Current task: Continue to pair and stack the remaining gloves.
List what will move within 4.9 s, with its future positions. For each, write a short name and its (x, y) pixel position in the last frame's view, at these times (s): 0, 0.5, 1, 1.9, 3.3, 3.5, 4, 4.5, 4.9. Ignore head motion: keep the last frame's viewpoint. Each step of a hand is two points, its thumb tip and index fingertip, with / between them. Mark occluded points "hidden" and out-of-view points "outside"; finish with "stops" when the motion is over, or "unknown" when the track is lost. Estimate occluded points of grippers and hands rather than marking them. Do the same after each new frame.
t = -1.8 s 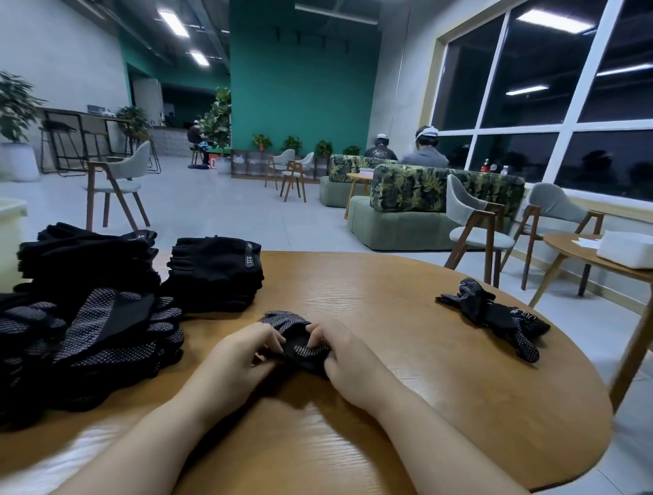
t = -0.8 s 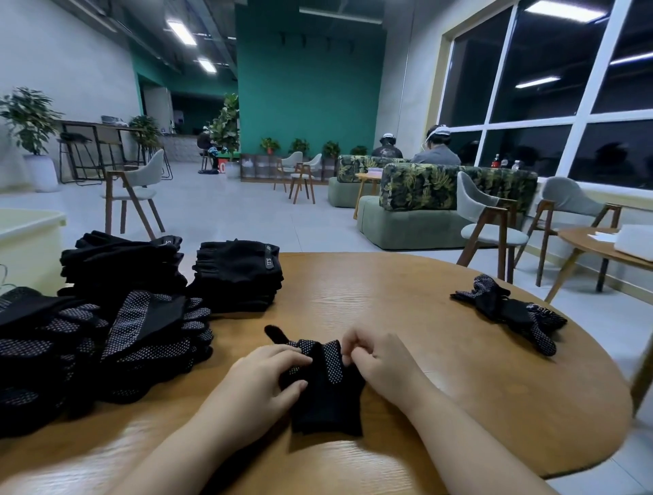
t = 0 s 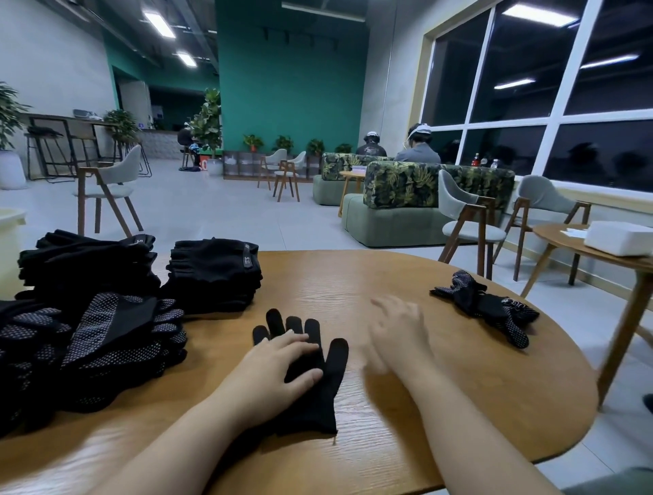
black dotted work glove: (506, 314) (506, 314) (506, 314) (506, 314) (506, 314) (506, 314) (506, 314) (506, 314) (431, 309)
black dotted work glove: (465, 290) (466, 291) (417, 297) (372, 306) (351, 287) (358, 282) (402, 304) (444, 362) (443, 360)
left hand: (321, 366)/(325, 337) (326, 385)/(334, 344) (330, 387)/(341, 357) (314, 407)/(327, 362) (324, 311)/(323, 263) (336, 304)/(343, 266) (319, 357)/(333, 323) (317, 368)/(333, 346) (321, 370)/(333, 343)
right hand: (377, 318)/(369, 293) (453, 313)/(465, 284) (415, 317)/(410, 316) (385, 316)/(376, 310) (367, 291)/(371, 258) (372, 273)/(380, 253) (416, 287)/(405, 268) (477, 337)/(474, 343) (437, 312)/(455, 312)

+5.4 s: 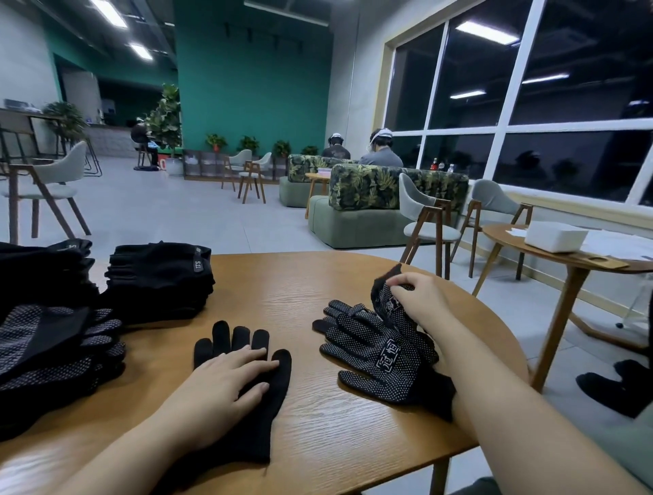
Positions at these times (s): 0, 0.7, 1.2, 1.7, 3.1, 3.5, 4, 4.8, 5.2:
black dotted work glove: (393, 301) (307, 296) (234, 317) (236, 321) (209, 382) (206, 394) (204, 404) (218, 395) (225, 393)
left hand: (276, 379)/(286, 351) (256, 330)/(254, 264) (222, 335)/(244, 292) (236, 295)/(231, 287) (216, 403)/(215, 389) (199, 435)/(217, 431) (192, 464)/(216, 456) (198, 350)/(219, 339) (219, 344)/(226, 323)
right hand: (395, 285)/(385, 282) (332, 268)/(319, 256) (273, 294)/(268, 285) (237, 324)/(239, 293) (265, 388)/(252, 373) (266, 392)/(245, 390) (284, 392)/(261, 414) (257, 328)/(254, 318) (245, 327)/(246, 330)

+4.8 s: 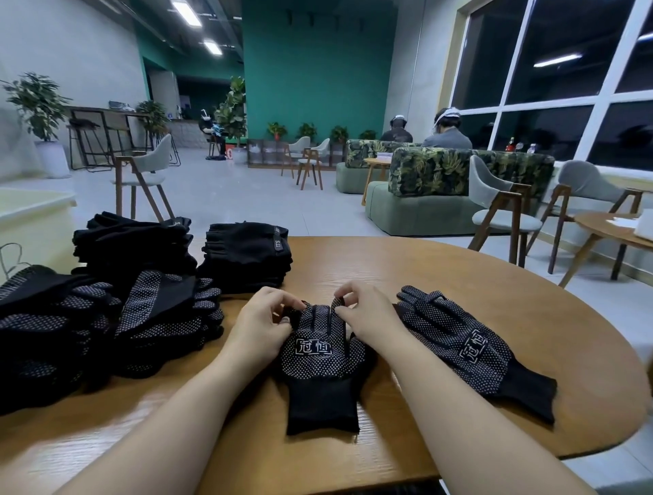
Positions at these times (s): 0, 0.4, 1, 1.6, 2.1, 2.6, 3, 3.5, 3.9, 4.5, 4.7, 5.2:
black dotted work glove: (322, 427) (322, 427) (322, 427) (327, 412) (330, 399) (320, 384) (321, 335) (316, 332) (313, 333) (289, 341) (275, 356) (214, 369)
black dotted work glove: (320, 362) (324, 362) (324, 365) (320, 364) (324, 365) (322, 354) (321, 340) (316, 336) (313, 335) (288, 335) (273, 351) (220, 362)
left hand: (285, 321)/(305, 313) (303, 318)/(308, 299) (302, 315)/(292, 287) (318, 405)/(342, 370) (319, 424)/(312, 399) (283, 370)/(308, 356) (292, 341)/(287, 332) (281, 333)/(275, 311) (296, 316)/(276, 316) (285, 313)/(271, 300) (260, 319)/(254, 295) (209, 324)/(217, 304)
right hand: (336, 306)/(333, 297) (325, 305)/(324, 308) (325, 302)/(324, 310) (344, 360)/(350, 324) (366, 402)/(334, 367) (351, 375)/(336, 371) (343, 333)/(341, 340) (342, 317)/(348, 321) (330, 317)/(334, 312) (287, 339)/(287, 336) (271, 337)/(261, 333) (208, 343)/(212, 319)

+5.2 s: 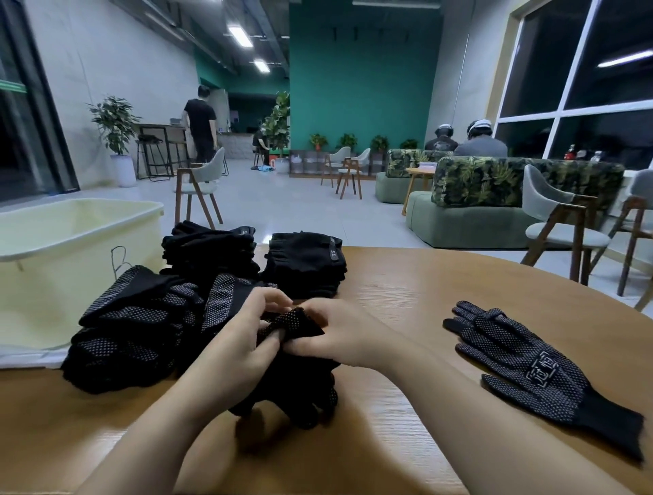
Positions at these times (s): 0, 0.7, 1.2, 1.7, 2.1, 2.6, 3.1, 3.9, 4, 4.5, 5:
black dotted work glove: (294, 367) (257, 341) (189, 255) (139, 283) (170, 298) (136, 294) hidden hidden hidden hidden hidden
black dotted work glove: (294, 362) (263, 336) (197, 257) (148, 285) (177, 297) (151, 288) stops
black dotted work glove: (536, 373) (536, 373) (536, 373) (536, 373) (536, 373) (536, 373) (536, 373) (521, 362) (505, 351) (393, 354) (385, 364)
left hand: (284, 326)/(296, 309) (238, 338)/(266, 305) (162, 266)/(176, 228) (114, 270)/(128, 260) (167, 281)/(176, 264) (299, 300)/(302, 288) (373, 355)/(371, 324) (378, 363)/(384, 338) (380, 362)/(383, 334) (366, 373)/(381, 346) (344, 356)/(354, 352)
right hand: (283, 343)/(284, 322) (274, 310)/(265, 304) (212, 238)/(221, 221) (162, 272)/(180, 271) (188, 289)/(191, 263) (320, 314)/(317, 285) (474, 353)/(455, 344) (527, 361)/(540, 365) (522, 339)/(525, 332) (385, 385)/(374, 349) (414, 355)/(409, 355)

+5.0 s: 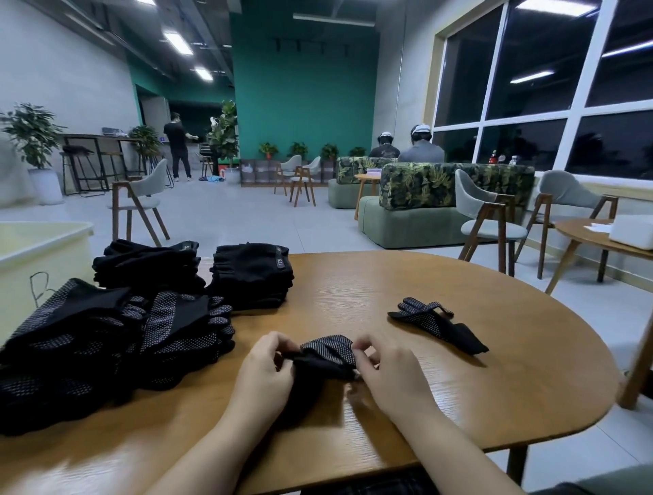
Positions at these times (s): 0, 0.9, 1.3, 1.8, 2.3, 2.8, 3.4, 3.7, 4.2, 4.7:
black dotted work glove: (324, 359) (316, 358) (304, 312) (315, 346) (334, 369) stops
black dotted work glove: (439, 325) (439, 325) (439, 325) (439, 325) (418, 316) (420, 331) (367, 310) (348, 291) (318, 320) (320, 350)
left hand: (290, 358)/(298, 353) (306, 366)/(318, 355) (294, 305)/(298, 304) (295, 369)/(302, 370) (311, 372)/(333, 366) (340, 385)/(354, 354) (333, 340)/(339, 297) (334, 308)/(337, 295) (301, 354)/(306, 345) (306, 395)/(311, 390)
right hand: (353, 348)/(349, 350) (335, 384)/(317, 358) (324, 290)/(319, 290) (354, 360)/(342, 356) (433, 328)/(431, 304) (418, 309)/(426, 306) (392, 303)/(365, 281) (361, 299)/(357, 285) (328, 340)/(330, 330) (343, 369)/(334, 363)

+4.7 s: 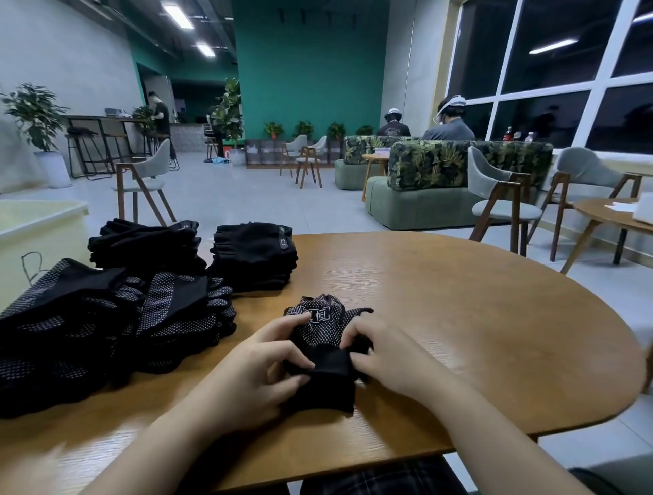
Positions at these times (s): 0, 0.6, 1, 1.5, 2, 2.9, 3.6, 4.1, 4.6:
black dotted work glove: (326, 400) (326, 400) (326, 400) (326, 400) (326, 400) hidden hidden (323, 369) (324, 317)
black dotted work glove: (324, 335) (327, 349) (327, 349) (324, 346) (322, 351) (325, 350) (321, 352) (321, 338) (324, 324)
left hand: (310, 381)/(315, 377) (316, 394)/(298, 401) (309, 385)/(314, 345) (303, 318)/(306, 301) (302, 305)/(304, 284) (299, 298)/(291, 285) (314, 424)/(316, 382) (301, 360)/(308, 354) (307, 325)/(302, 302)
right hand: (349, 353)/(340, 348) (363, 356)/(346, 366) (372, 331)/(365, 337) (325, 307)/(341, 290) (315, 302)/(314, 282) (348, 305)/(360, 310) (369, 330)/(361, 319) (344, 379)/(323, 357) (338, 311)/(337, 319)

